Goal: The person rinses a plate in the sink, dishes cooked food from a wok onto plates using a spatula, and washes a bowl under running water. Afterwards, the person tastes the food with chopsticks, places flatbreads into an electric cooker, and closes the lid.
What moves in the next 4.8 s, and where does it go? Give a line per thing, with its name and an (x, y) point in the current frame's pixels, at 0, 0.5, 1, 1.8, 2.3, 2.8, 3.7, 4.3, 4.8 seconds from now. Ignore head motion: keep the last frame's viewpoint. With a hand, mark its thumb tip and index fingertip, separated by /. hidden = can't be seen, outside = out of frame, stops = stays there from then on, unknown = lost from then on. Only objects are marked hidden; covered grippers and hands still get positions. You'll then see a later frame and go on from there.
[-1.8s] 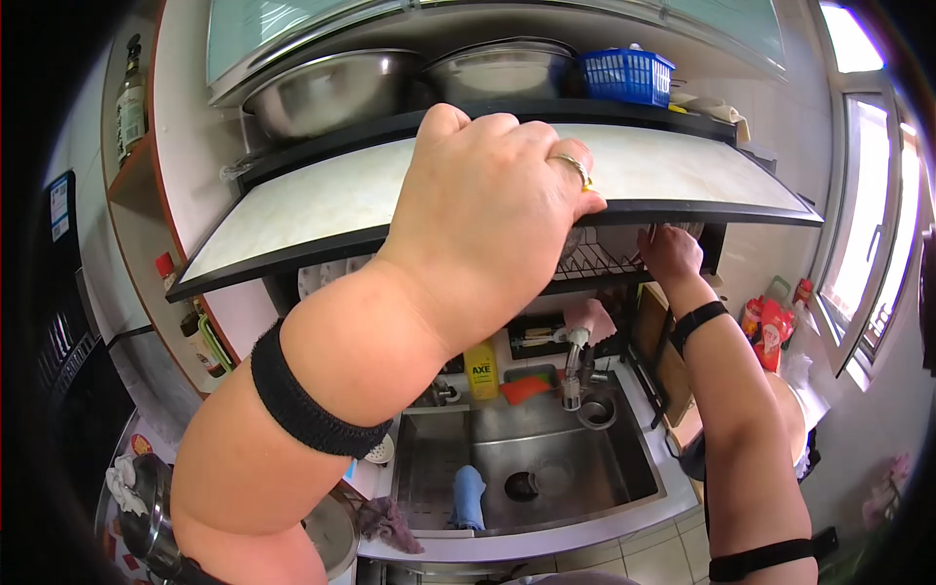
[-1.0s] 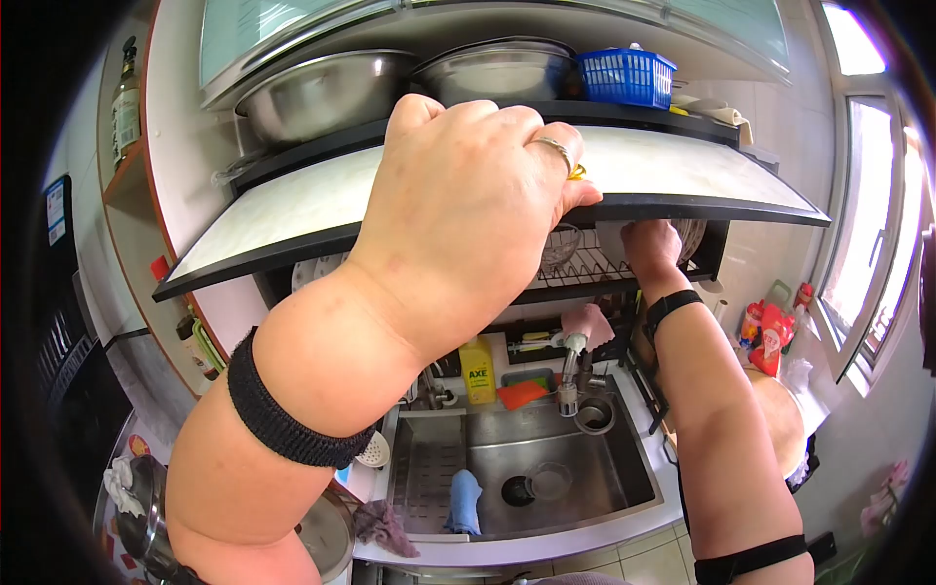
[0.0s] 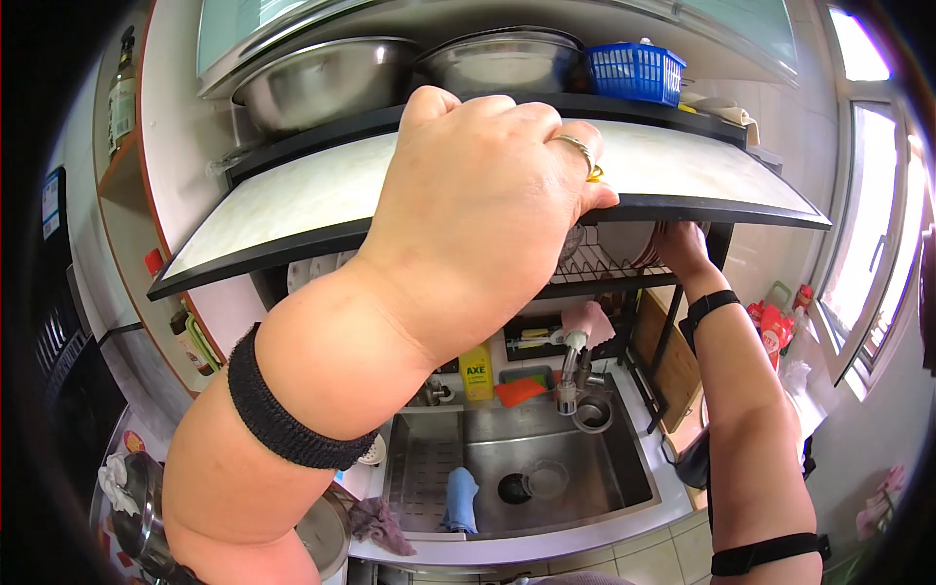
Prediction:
white cabinet door with black frame and gold knob: (497, 171) (501, 165) (502, 168) (495, 170) (491, 164) (488, 152) (511, 175) (525, 256) (525, 256)
white plate with blue floral pattern: hidden hidden hidden hidden hidden (685, 240) (663, 452) (582, 474) (549, 468)
left hand: (580, 183)/(573, 168) (576, 162)/(565, 151) (582, 165)/(570, 153) (582, 170)/(563, 158) (591, 167)/(572, 154) (601, 163)/(564, 160) (591, 233)/(573, 220) (526, 473)/(510, 454) (535, 495)/(531, 490)
right hand: (659, 227)/(670, 210) (664, 231)/(682, 204) (657, 225)/(677, 193) (655, 202)/(653, 185) (659, 179)/(661, 160) (691, 191)/(699, 170) (709, 450)/(713, 423) (621, 473)/(620, 462) (604, 373)/(613, 370)

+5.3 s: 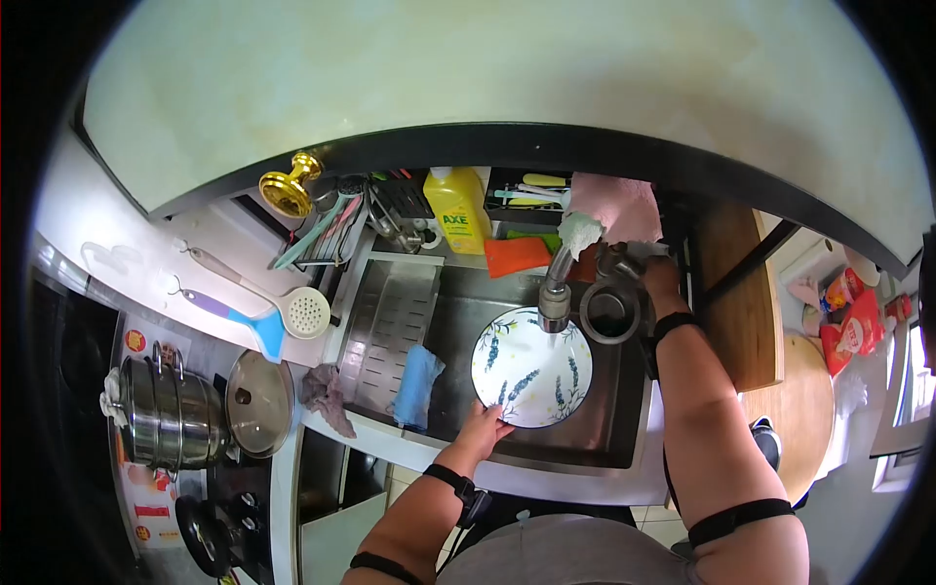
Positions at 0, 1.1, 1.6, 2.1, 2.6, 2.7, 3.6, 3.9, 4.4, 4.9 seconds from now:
white plate with blue floral pattern: (532, 367) (539, 376) (466, 377) (451, 380) (346, 496) (335, 515) outside outside outside outside
metal faucet handle: (638, 266) (641, 270) (632, 267) (624, 279) (616, 323) (616, 323) hidden hidden hidden hidden
cream spatula: hidden hidden hidden hidden (203, 546) (203, 546) (203, 546) (198, 546) (181, 527) (179, 541)
left hand: (499, 406)/(496, 396) (512, 413)/(511, 402) (429, 381)/(422, 370) (424, 373)/(421, 356) (315, 496)/(305, 482) (320, 533)/(308, 517) outside outside outside outside
right hand: (647, 264)/(649, 266) (652, 269)/(657, 262) (624, 274)/(636, 253) (624, 279)/(626, 260) (575, 421)/(572, 404) (549, 462)/(545, 444) (252, 578)/(239, 567) (212, 561)/(196, 551) (188, 537)/(180, 533) (180, 551)/(175, 548)

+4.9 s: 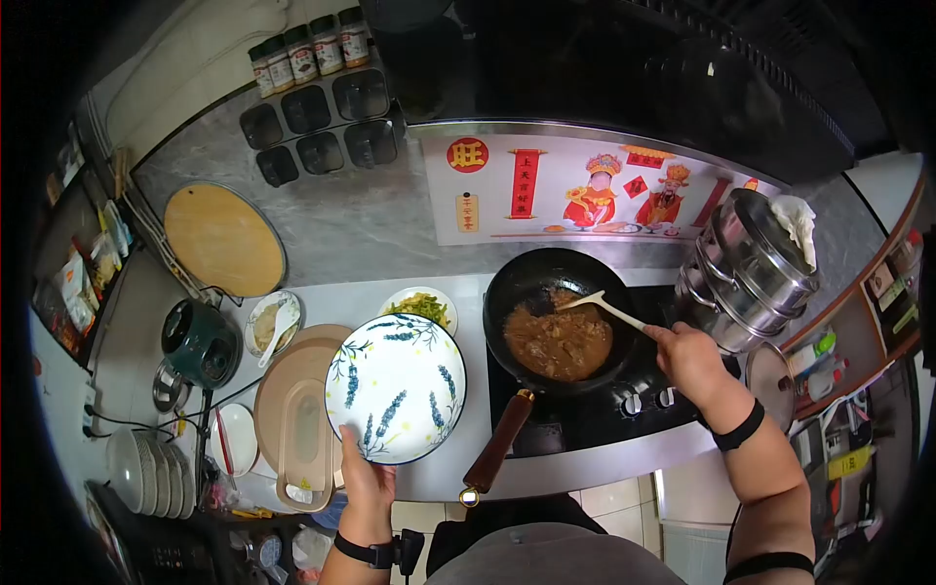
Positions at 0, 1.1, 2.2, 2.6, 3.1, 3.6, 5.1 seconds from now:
white plate with blue floral pattern: (395, 389) (384, 386) (410, 356) (421, 346) (457, 331) (454, 337) (411, 356)
cream spatula: (616, 312) (615, 329) (562, 318) (590, 328) (595, 302) (542, 311) (572, 339)
left hand: (343, 426)/(366, 413) (331, 430)/(351, 412) (352, 388)/(373, 372) (364, 373)/(384, 360) (395, 349)/(419, 342) (389, 356)/(421, 353) (354, 391)/(376, 377)
right hand: (666, 350)/(652, 330) (662, 314)/(668, 321) (625, 326)/(624, 341) (656, 339)/(654, 356) (692, 313)/(690, 332) (631, 356)/(638, 348) (619, 339)/(624, 352)

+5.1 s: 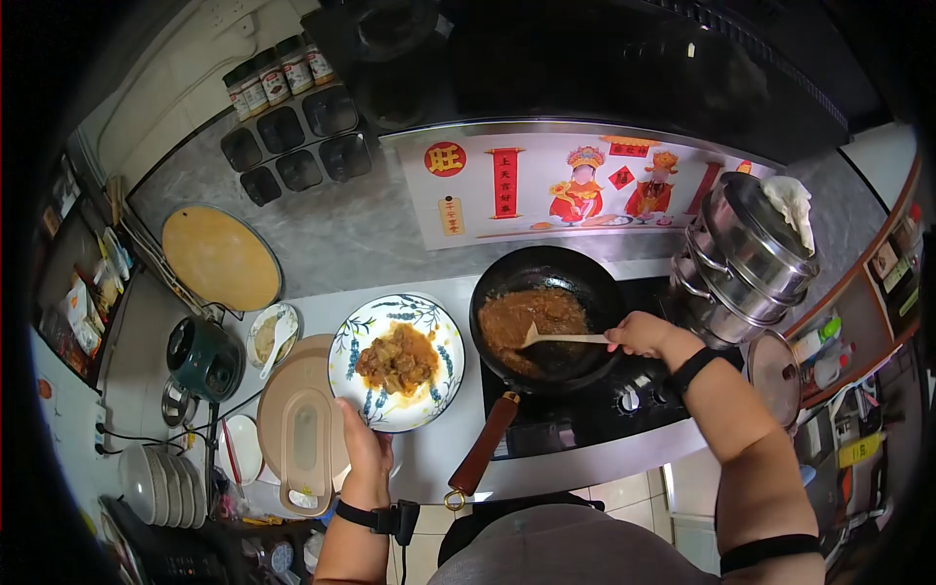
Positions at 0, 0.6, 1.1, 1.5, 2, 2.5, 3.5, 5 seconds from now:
white plate with blue floral pattern: (396, 363) (398, 360) (403, 353) (421, 345) (440, 340) (429, 354) (394, 445) (443, 456)
cream spatula: (560, 338) (545, 304) (554, 307) (583, 305) (530, 329) (500, 342) (574, 304) (568, 283)
left hand: (342, 399)/(364, 384) (342, 396)/(364, 379) (348, 387)/(369, 373) (358, 372)/(385, 361) (380, 363)/(411, 358) (370, 384)/(402, 379) (353, 491)/(373, 471) (409, 477)/(393, 473)
right hand: (605, 337)/(612, 350) (598, 322)/(599, 339) (615, 331)/(613, 347) (656, 329)/(652, 347) (611, 371)/(612, 368) (594, 398)/(596, 388) (654, 348)/(645, 358) (616, 323)/(610, 305)

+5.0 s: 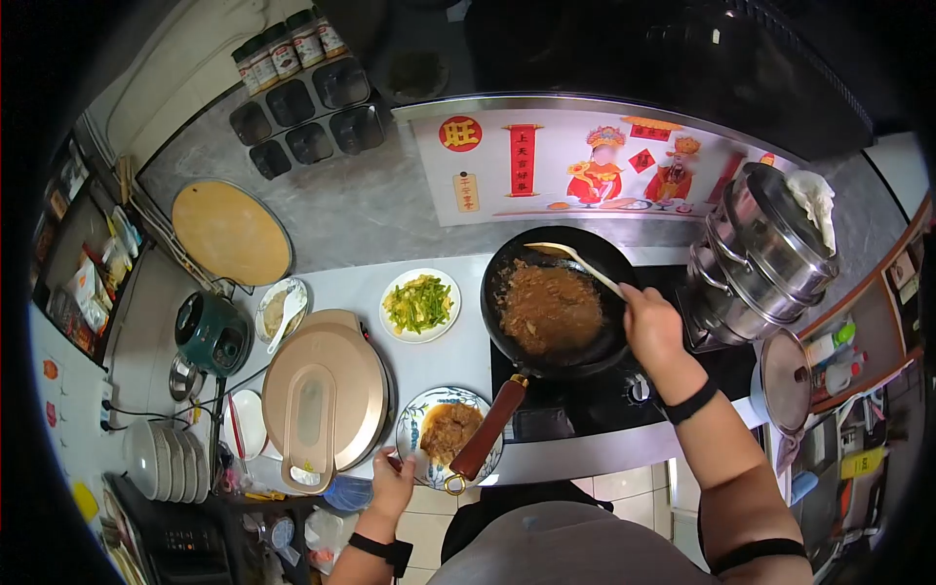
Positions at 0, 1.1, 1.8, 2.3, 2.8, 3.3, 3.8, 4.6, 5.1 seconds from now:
cream spatula: (584, 265) (577, 321) (527, 364) (434, 401) (448, 461) (460, 464) (478, 448) (445, 466) (461, 441)
black wok with wooden handle: (560, 301) (560, 301) (494, 332) (379, 394) (367, 391) (389, 386) (411, 388) (402, 385) (402, 384)
left hand: (411, 458)/(396, 453) (522, 407)/(515, 420) (508, 510)/(499, 508) (446, 565)/(428, 553) (403, 559)/(389, 544) (392, 545)/(375, 533) stops
right hand: (632, 309)/(626, 290) (646, 352)/(634, 336) (592, 423)/(580, 404) (525, 449)/(506, 436) (526, 500)/(507, 488) (530, 505)/(515, 492) (549, 498)/(537, 487) (524, 500)/(507, 490) (535, 486)/(523, 475)

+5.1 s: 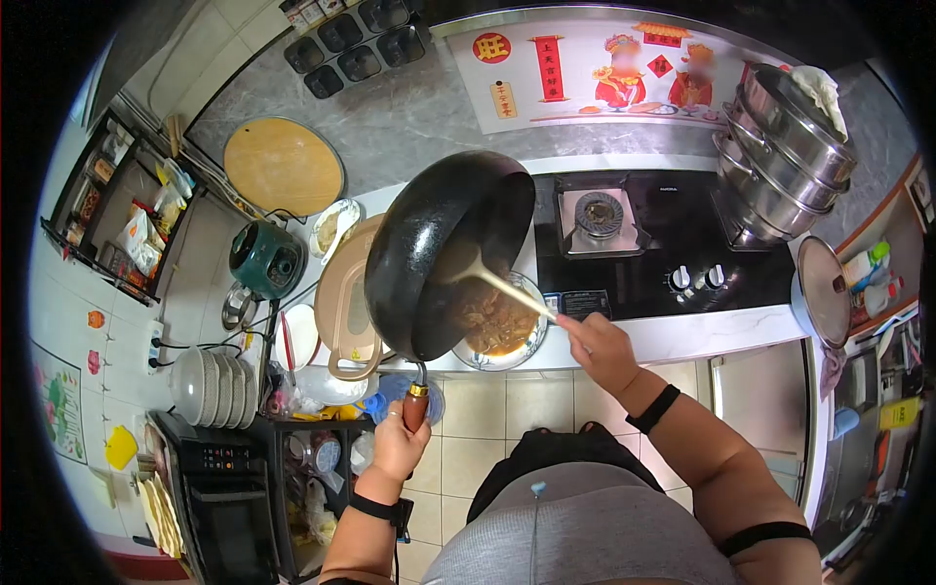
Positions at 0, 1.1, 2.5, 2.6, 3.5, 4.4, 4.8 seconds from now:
cream spatula: (502, 285) (520, 303) (518, 328) (528, 333) (815, 514) (859, 506) (872, 493)
black wok with wooden handle: (449, 254) (461, 263) (466, 263) (462, 259) (828, 447) (872, 490) (876, 484)
left hand: (428, 421)/(411, 406) (411, 425)/(394, 407) (391, 412)/(378, 393) (391, 410)/(379, 394) (721, 549)/(721, 542) (845, 501)/(842, 500) (857, 502)/(854, 501)
right hand: (576, 339)/(563, 320) (576, 347)/(558, 326) (580, 394)/(561, 368) (593, 406)/(579, 382) outside/(792, 578) (854, 543)/(848, 534) (812, 531)/(811, 530)

